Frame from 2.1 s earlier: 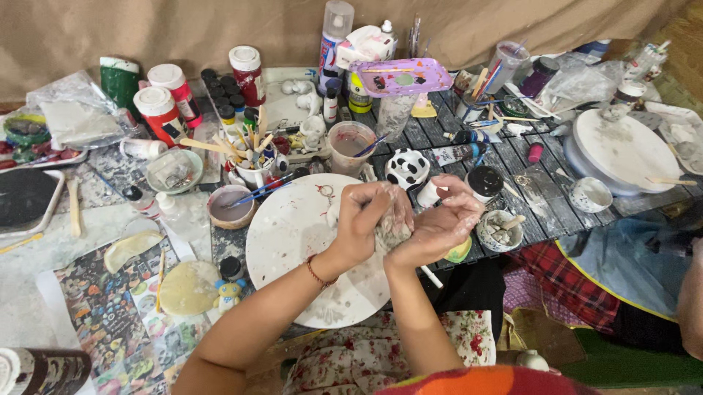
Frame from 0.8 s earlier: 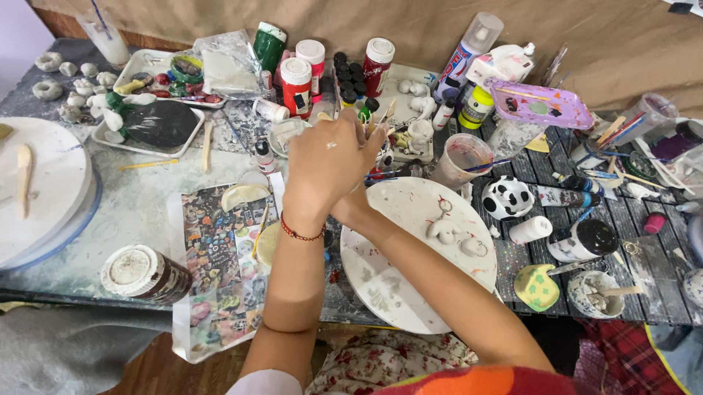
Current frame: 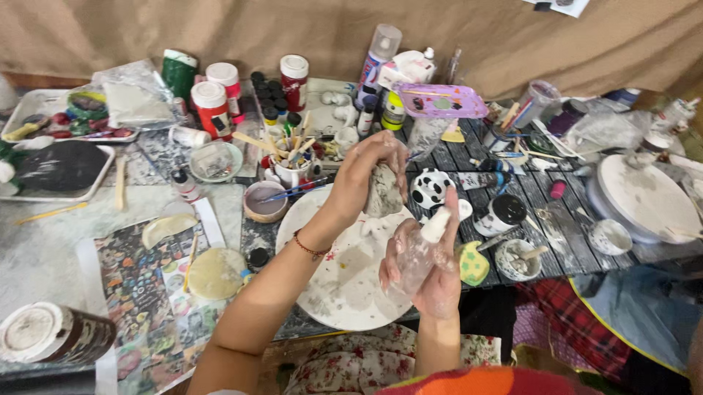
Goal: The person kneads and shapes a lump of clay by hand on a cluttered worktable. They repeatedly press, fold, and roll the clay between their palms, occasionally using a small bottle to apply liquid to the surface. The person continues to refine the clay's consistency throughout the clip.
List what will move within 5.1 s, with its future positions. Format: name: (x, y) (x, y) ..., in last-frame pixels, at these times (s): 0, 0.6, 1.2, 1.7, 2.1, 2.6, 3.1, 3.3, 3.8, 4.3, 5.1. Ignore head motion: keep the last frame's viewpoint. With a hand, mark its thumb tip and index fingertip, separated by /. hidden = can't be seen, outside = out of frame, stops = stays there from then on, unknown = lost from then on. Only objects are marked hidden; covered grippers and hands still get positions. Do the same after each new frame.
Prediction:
gray clay lump: (383, 191) (406, 198) (403, 192) (407, 191) (416, 198) (402, 185) (409, 167) (420, 163) (409, 156) (424, 158) (372, 137)
small clear spray bottle: (415, 259) (453, 268) (470, 271) (480, 283) (487, 281) (490, 280) (478, 272) (487, 251) (471, 241) (476, 247) (406, 194)
left hand: (387, 145)/(393, 165) (414, 157)/(414, 175) (406, 148)/(410, 164) (405, 151)/(410, 164) (419, 158)/(423, 177) (398, 143)/(401, 159) (391, 142)/(414, 144) (404, 144)/(425, 145) (395, 141)/(408, 141) (404, 143)/(422, 137) (352, 122)/(372, 107)
right hand: (447, 246)/(449, 198) (440, 261)/(461, 247) (457, 258)/(479, 247) (463, 265)/(485, 260) (470, 266)/(502, 266) (472, 262)/(502, 261) (465, 253)/(494, 254) (468, 236)/(499, 231) (455, 225)/(481, 221) (458, 229)/(484, 227) (401, 194)/(429, 160)

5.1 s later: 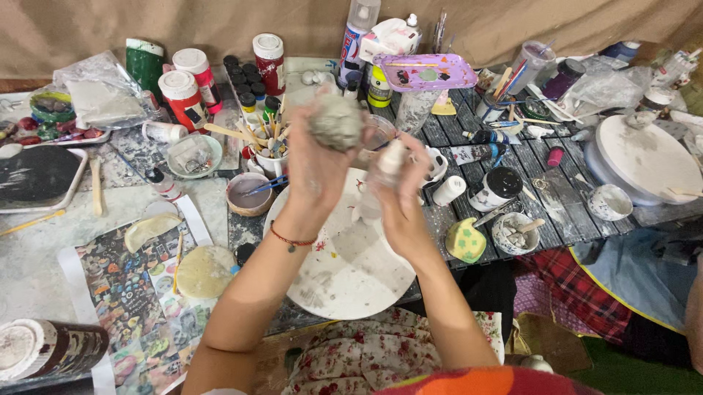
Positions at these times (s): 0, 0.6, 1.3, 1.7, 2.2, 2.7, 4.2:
gray clay lump: (336, 122) (348, 166) (467, 239) (467, 248) (480, 247) (498, 258) (504, 242)
small clear spray bottle: (380, 182) (361, 183) (342, 184) stops
left hand: (310, 107)/(333, 87) (316, 117)/(331, 143) (478, 226)/(474, 217) (479, 222)/(478, 224) (462, 203)/(498, 189) (508, 243)/(531, 233) (499, 229)/(498, 224)
right hand: (376, 182)/(404, 142) (399, 177)/(404, 141) (475, 240)/(480, 232) (494, 240)/(486, 248) (540, 241)/(506, 225) (570, 253)/(550, 226) (525, 264)/(510, 225)

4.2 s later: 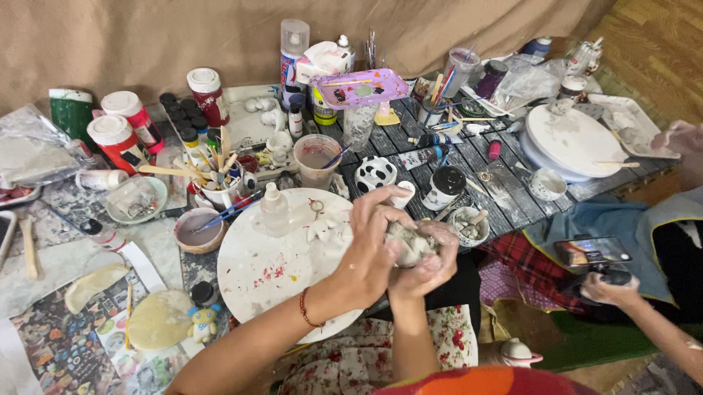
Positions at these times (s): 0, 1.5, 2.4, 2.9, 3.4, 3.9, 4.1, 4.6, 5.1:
gray clay lump: (410, 245) (429, 247) (407, 273) (373, 267) (398, 237) (377, 247) (375, 246) (394, 243) (398, 255)
left hand: (395, 235)/(398, 230) (405, 225)/(420, 224) (409, 290)/(433, 258) (375, 252)/(373, 259) (368, 239)/(387, 212) (380, 224)/(373, 226) (376, 219)/(367, 228) (365, 198)/(378, 210) (391, 225)/(427, 222)
right hand: (432, 262)/(421, 227) (481, 237)/(454, 227) (432, 234)/(401, 210) (397, 229)/(364, 214) (397, 242)/(419, 216) (402, 238)/(391, 231) (405, 232)/(391, 230) (441, 218)/(413, 218) (459, 229)/(443, 211)

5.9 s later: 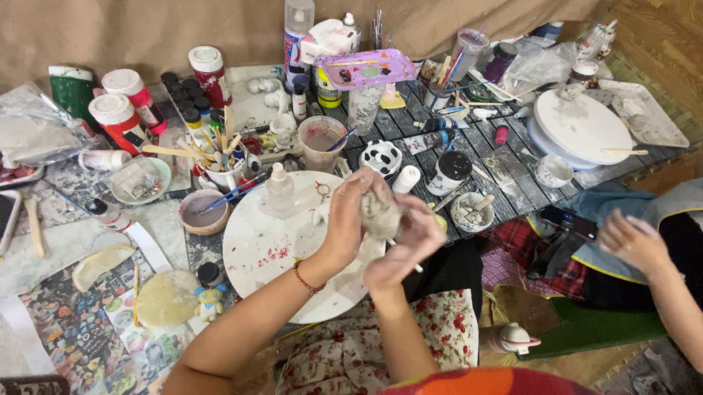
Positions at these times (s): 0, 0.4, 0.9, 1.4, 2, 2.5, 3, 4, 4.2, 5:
gray clay lump: (379, 216) (401, 221) (399, 242) (403, 241) (416, 252) (403, 261) (400, 231) (388, 240) (392, 242) (383, 242)
left hand: (363, 184)/(380, 198) (406, 209)/(408, 190) (398, 200)/(394, 213) (386, 182)/(395, 218) (419, 223)/(425, 238) (401, 227)/(402, 245) (392, 203)/(401, 207) (379, 177)/(398, 204) (384, 196)/(418, 213) (375, 206)/(394, 215)
right hand: (407, 248)/(418, 213) (430, 209)/(416, 206) (427, 218)/(409, 227) (435, 213)/(413, 196) (489, 234)/(463, 219) (485, 256)/(456, 247) (393, 238)/(415, 207) (433, 210)/(405, 209) (451, 225)/(433, 190) (386, 240)/(404, 211)

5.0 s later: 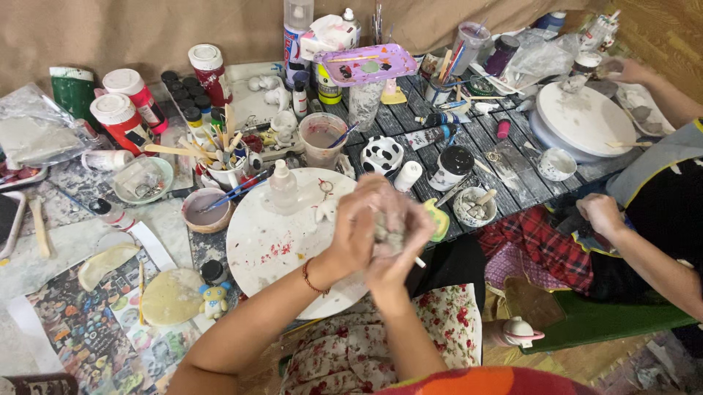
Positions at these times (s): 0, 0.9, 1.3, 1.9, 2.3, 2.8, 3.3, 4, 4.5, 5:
gray clay lump: (386, 236) (407, 232) (408, 245) (398, 264) (390, 233) (410, 228) (408, 240) (416, 245) (417, 242) (390, 239)
left hand: (377, 200)/(397, 209) (386, 189)/(387, 216) (403, 204)/(430, 223) (392, 202)/(386, 238) (371, 192)/(398, 176) (409, 209)/(407, 208) (413, 207)/(407, 214) (406, 221)/(435, 179) (417, 215)/(428, 220) (390, 202)/(388, 223)
right hand: (389, 233)/(407, 205) (461, 225)/(426, 230) (474, 223)/(455, 207) (486, 257)/(469, 245) (390, 235)/(399, 202) (425, 216)/(412, 215) (439, 215)/(421, 219) (471, 214)/(428, 224) (492, 232)/(482, 221) (434, 272)/(431, 237)

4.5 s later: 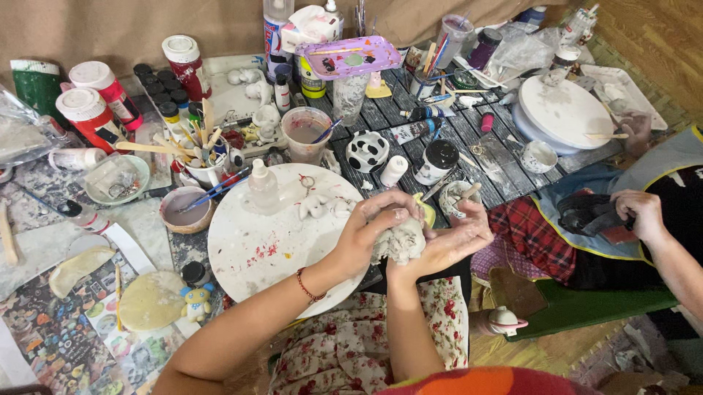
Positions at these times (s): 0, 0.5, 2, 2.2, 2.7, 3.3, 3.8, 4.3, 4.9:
gray clay lump: (401, 240) (373, 239) (403, 228) (409, 229) (393, 218) (392, 245) (362, 229) (394, 208) (386, 221)
left hand: (400, 213)/(412, 218) (372, 200)/(371, 221) (399, 214)/(398, 204) (408, 212)/(405, 205) (371, 183)/(394, 185) (373, 217)/(419, 226) (345, 186)/(366, 216) (371, 191)/(389, 167) (386, 192)/(381, 202)
right hand: (476, 229)/(466, 217) (417, 272)/(414, 236) (407, 239)/(410, 216) (418, 235)/(411, 211) (432, 211)/(444, 192) (437, 208)/(461, 167) (417, 234)/(404, 204) (421, 197)/(409, 186) (408, 204)/(402, 212)

